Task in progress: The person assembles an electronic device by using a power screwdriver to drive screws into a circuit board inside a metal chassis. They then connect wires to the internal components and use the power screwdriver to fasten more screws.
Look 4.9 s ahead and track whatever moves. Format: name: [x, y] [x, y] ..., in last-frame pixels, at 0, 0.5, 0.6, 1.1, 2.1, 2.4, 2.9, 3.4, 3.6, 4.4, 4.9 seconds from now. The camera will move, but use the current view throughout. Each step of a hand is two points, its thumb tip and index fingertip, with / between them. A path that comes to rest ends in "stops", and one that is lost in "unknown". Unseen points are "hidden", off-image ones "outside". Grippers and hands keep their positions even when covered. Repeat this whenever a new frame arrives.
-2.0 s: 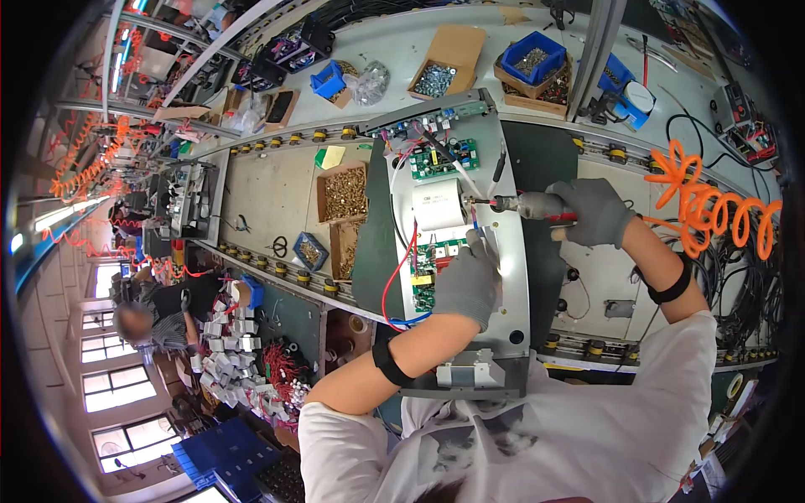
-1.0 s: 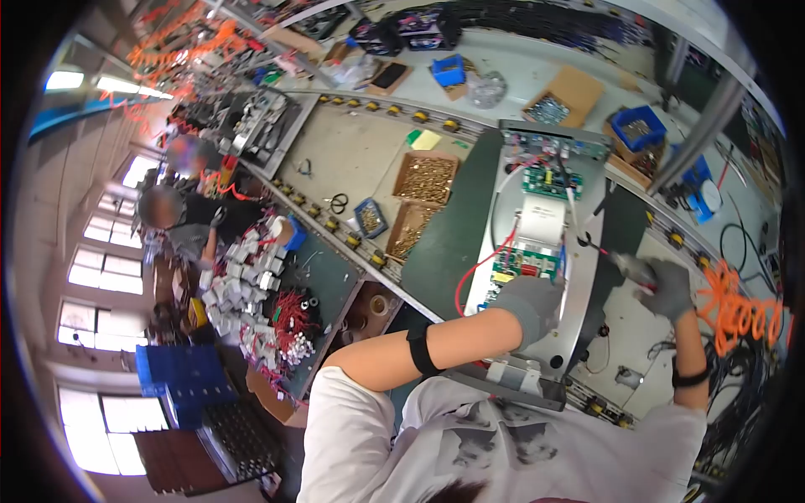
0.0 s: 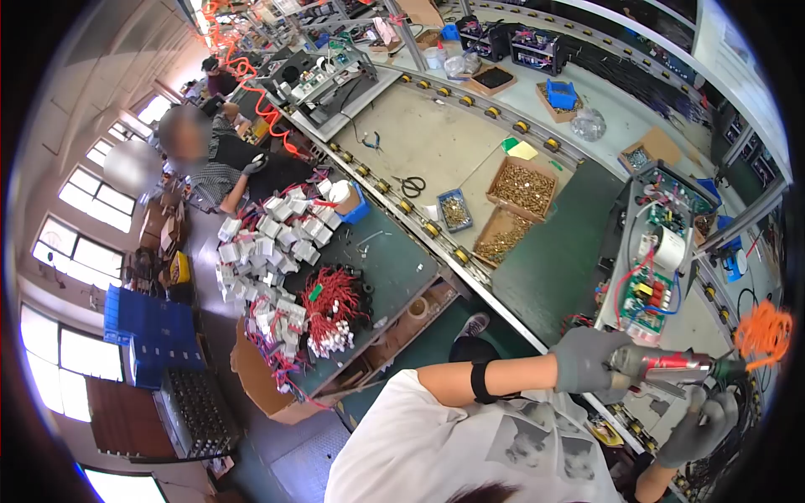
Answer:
large red pneumatic impact driver: [667, 366] [550, 317] [533, 289] [567, 333] [646, 403] [671, 393] [688, 328] [679, 297] [677, 291] [698, 321] [701, 304]
small brass screw: hidden hidden hidden hidden hidden hidden [600, 285] [613, 274] [612, 273] hidden hidden
left hand: [620, 386]/[625, 346] [490, 320]/[518, 321] [508, 274]/[526, 276] [503, 245]/[505, 234] [509, 203]/[511, 204] [566, 182]/[572, 188] [610, 273]/[616, 281] [610, 260]/[614, 273] [609, 259]/[614, 274] [653, 277]/[661, 280] [654, 276]/[663, 280]
right hand: [699, 397]/[707, 399] [498, 302]/[513, 299] [522, 292]/[531, 303] [560, 320]/[567, 330] [641, 386]/[639, 390] [668, 375]/[677, 369] [705, 330]/[714, 317] [699, 299]/[709, 290] [695, 291]/[702, 282] [708, 307]/[717, 314] [713, 287]/[722, 298]

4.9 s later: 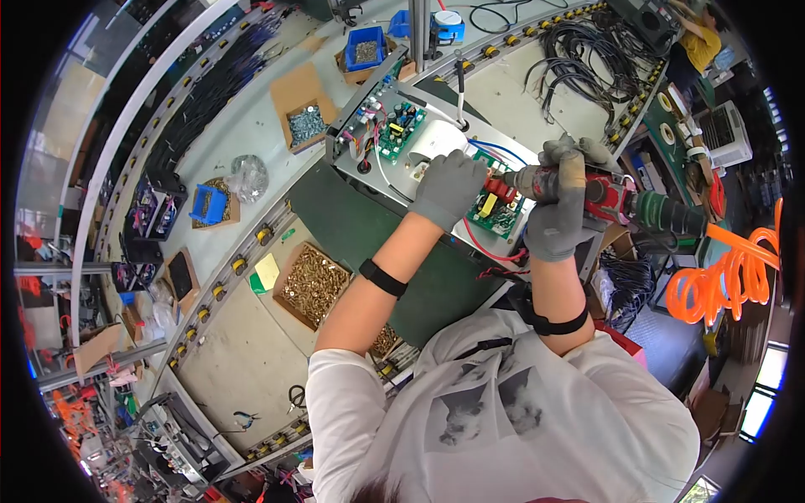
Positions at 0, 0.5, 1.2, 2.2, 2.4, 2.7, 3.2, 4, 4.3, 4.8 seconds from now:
large red pneumatic impact driver: [585, 191] [580, 187] [552, 156] [537, 139] [526, 137] [533, 144] [537, 130] [536, 127] [545, 133] [522, 125]
left hand: [470, 182]/[478, 170] [465, 183]/[473, 176] [464, 171]/[465, 165] [460, 166]/[461, 161] [458, 170]/[461, 166] [458, 168]/[460, 164] [460, 177]/[464, 168] stops
right hand: [573, 159]/[586, 144] [565, 152]/[585, 140] [531, 129]/[544, 122] [505, 123]/[514, 116] [491, 126]/[501, 118] [494, 130]/[508, 120] [504, 113]/[510, 106] [505, 108]/[511, 105] [516, 113]/[522, 110] [489, 114]/[498, 110]

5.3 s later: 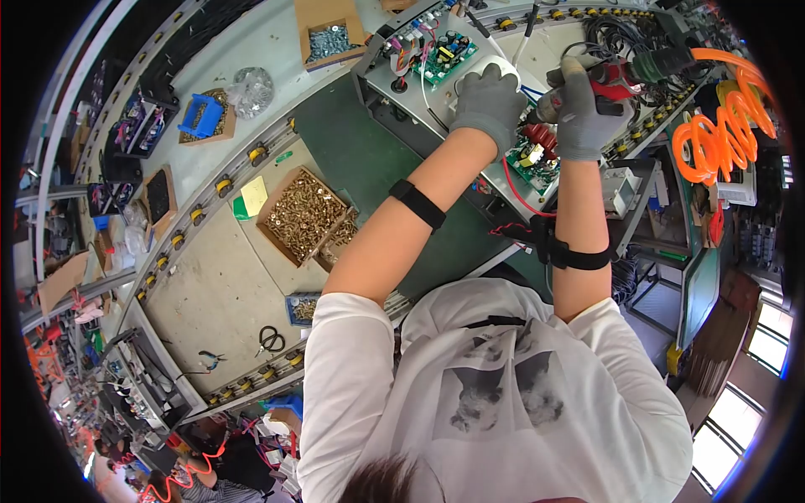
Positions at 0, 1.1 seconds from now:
left hand: [503, 118]/[513, 109] [383, 65]/[361, 59]
right hand: [570, 60]/[577, 62] [697, 262]/[704, 241]

